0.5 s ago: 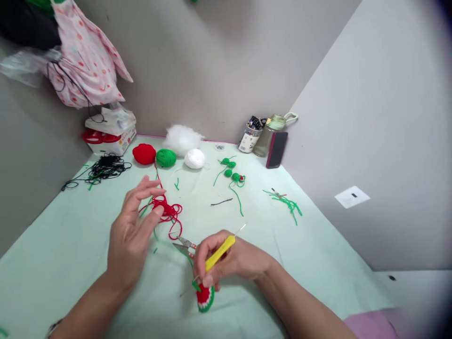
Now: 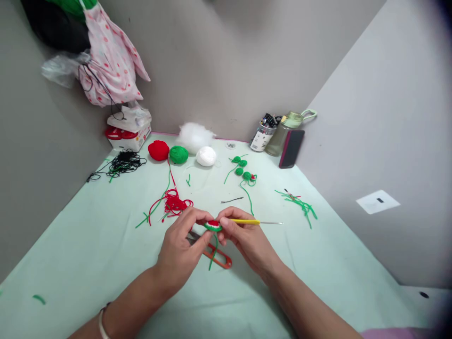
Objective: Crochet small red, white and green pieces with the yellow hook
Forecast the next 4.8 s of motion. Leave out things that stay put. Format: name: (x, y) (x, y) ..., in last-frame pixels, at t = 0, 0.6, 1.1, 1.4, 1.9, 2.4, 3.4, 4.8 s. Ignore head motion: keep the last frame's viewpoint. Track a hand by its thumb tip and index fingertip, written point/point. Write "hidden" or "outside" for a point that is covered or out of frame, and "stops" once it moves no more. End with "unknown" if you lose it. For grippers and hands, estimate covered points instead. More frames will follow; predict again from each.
yellow crochet hook: (244, 222) (241, 238) (239, 245) (241, 233) (243, 232) (241, 233) (245, 225) (299, 285)
red, white and green crochet piece: (213, 225) (211, 222) (210, 221) (212, 225) (213, 222) (213, 223) (214, 223) (239, 263)
left hand: (210, 228)/(213, 224) (211, 227)/(202, 226) (212, 225)/(203, 225) (207, 228)/(204, 226) (211, 229)/(206, 222) (213, 226)/(211, 223) (210, 219)/(205, 222) (159, 205)/(195, 232)
right hand: (217, 219)/(219, 222) (214, 225)/(216, 226) (216, 224)/(211, 226) (214, 225)/(212, 225) (213, 225)/(212, 222) (213, 226)/(213, 221) (217, 219)/(217, 218) (244, 259)/(253, 267)

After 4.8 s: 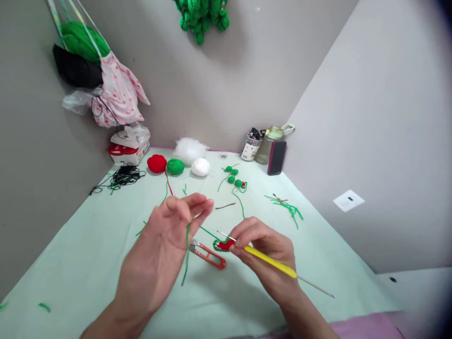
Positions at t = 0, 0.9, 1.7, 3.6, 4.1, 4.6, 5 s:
yellow crochet hook: (270, 261) (263, 258) (242, 295) (276, 313) (279, 300) (271, 266) (270, 284)
left hand: (165, 202)/(190, 222) (226, 243)/(221, 219) (225, 241)/(224, 220) (213, 248)/(219, 234) (211, 252)/(231, 241) (211, 251)/(234, 246) (216, 245)/(212, 230)
right hand: (231, 248)/(236, 251) (232, 251)/(236, 248) (229, 256)/(216, 245) (244, 280)/(232, 271) (242, 271)/(227, 267) (240, 257)/(228, 256) (238, 263)/(224, 259)

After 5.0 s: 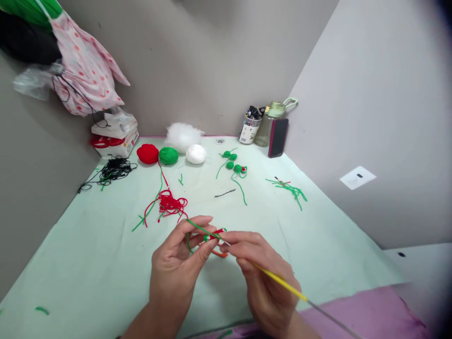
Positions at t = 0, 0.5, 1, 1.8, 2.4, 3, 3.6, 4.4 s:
yellow crochet hook: (278, 281) (292, 309) (281, 308) (287, 275) (248, 304) (295, 295) (286, 250) (275, 250)
red, white and green crochet piece: (214, 235) (216, 235) (216, 234) (218, 241) (226, 245) (222, 247) (223, 246) (227, 250)
left hand: (215, 236)/(210, 222) (203, 242)/(217, 236) (212, 237)/(214, 226) (221, 238)/(219, 217) (227, 245)/(221, 209) (226, 247)/(222, 206) (226, 247)/(223, 212) (230, 243)/(226, 218)
right hand: (240, 256)/(223, 255) (246, 268)/(227, 265) (235, 260)/(220, 258) (238, 251)/(225, 251) (231, 268)/(210, 273) (248, 267)/(234, 263) (260, 247)/(248, 246) (247, 243)/(236, 246)

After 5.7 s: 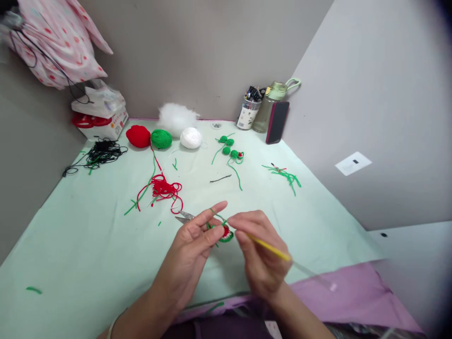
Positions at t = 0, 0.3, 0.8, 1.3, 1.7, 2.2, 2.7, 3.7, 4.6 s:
yellow crochet hook: (267, 247) (264, 226) (273, 237) (265, 246) (280, 220) (268, 247) (282, 226) (239, 181) (255, 165)
red, white and green crochet piece: (225, 234) (226, 237) (217, 233) (224, 239) (220, 244) (216, 232) (215, 240) (207, 214) (202, 217)
left hand: (225, 221)/(223, 201) (228, 227)/(226, 203) (222, 219)/(223, 203) (226, 221)/(227, 203) (228, 227)/(229, 208) (227, 220)/(225, 200) (223, 219)/(226, 202) (217, 199)/(216, 192) (213, 202)/(210, 200)
right hand: (240, 230)/(229, 223) (242, 223)/(232, 223) (241, 227)/(229, 223) (238, 232)/(226, 224) (261, 217)/(251, 224) (235, 232)/(221, 228) (258, 220)/(247, 221) (215, 192)/(218, 199) (236, 166)/(235, 178)

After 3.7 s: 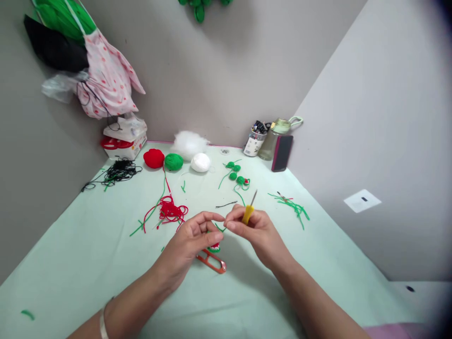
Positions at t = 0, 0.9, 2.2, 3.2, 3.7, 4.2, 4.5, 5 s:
yellow crochet hook: (248, 214) (263, 198) (234, 217) (226, 222) (230, 220) (225, 222) (230, 221) (224, 230)
red, white and green crochet piece: (214, 246) (210, 249) (204, 244) (215, 230) (216, 228) (215, 231) (211, 230) (201, 220)
left hand: (225, 231)/(224, 221) (221, 233)/(217, 229) (217, 246)/(211, 247) (211, 225)/(207, 226) (209, 236)/(210, 228) (209, 229)/(208, 233) (215, 229)/(213, 229) (202, 218)/(196, 219)
right hand: (223, 224)/(226, 231) (244, 198)/(242, 209) (220, 219)/(230, 233) (214, 229)/(218, 234) (216, 225)/(223, 234) (213, 229)/(217, 234) (213, 227)/(218, 232) (210, 235)/(226, 245)

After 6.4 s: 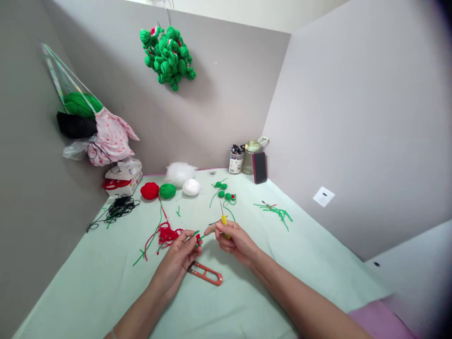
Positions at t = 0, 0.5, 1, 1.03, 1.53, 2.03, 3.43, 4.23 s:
yellow crochet hook: (225, 224) (240, 206) (233, 216) (232, 217) (183, 242) (250, 185) (221, 162) (167, 205)
red, white and green crochet piece: (197, 238) (224, 230) (258, 186) stops
tangle of loose red yarn: (168, 235) (168, 235) (168, 235) (168, 235) (166, 235) (119, 211) (89, 179) (140, 185)
right hand: (213, 224)/(216, 240) (233, 205)/(230, 218) (227, 213)/(226, 223) (224, 216)/(224, 225) (181, 247)/(180, 246) (243, 182)/(243, 186) (209, 162)/(212, 172) (150, 211)/(154, 214)

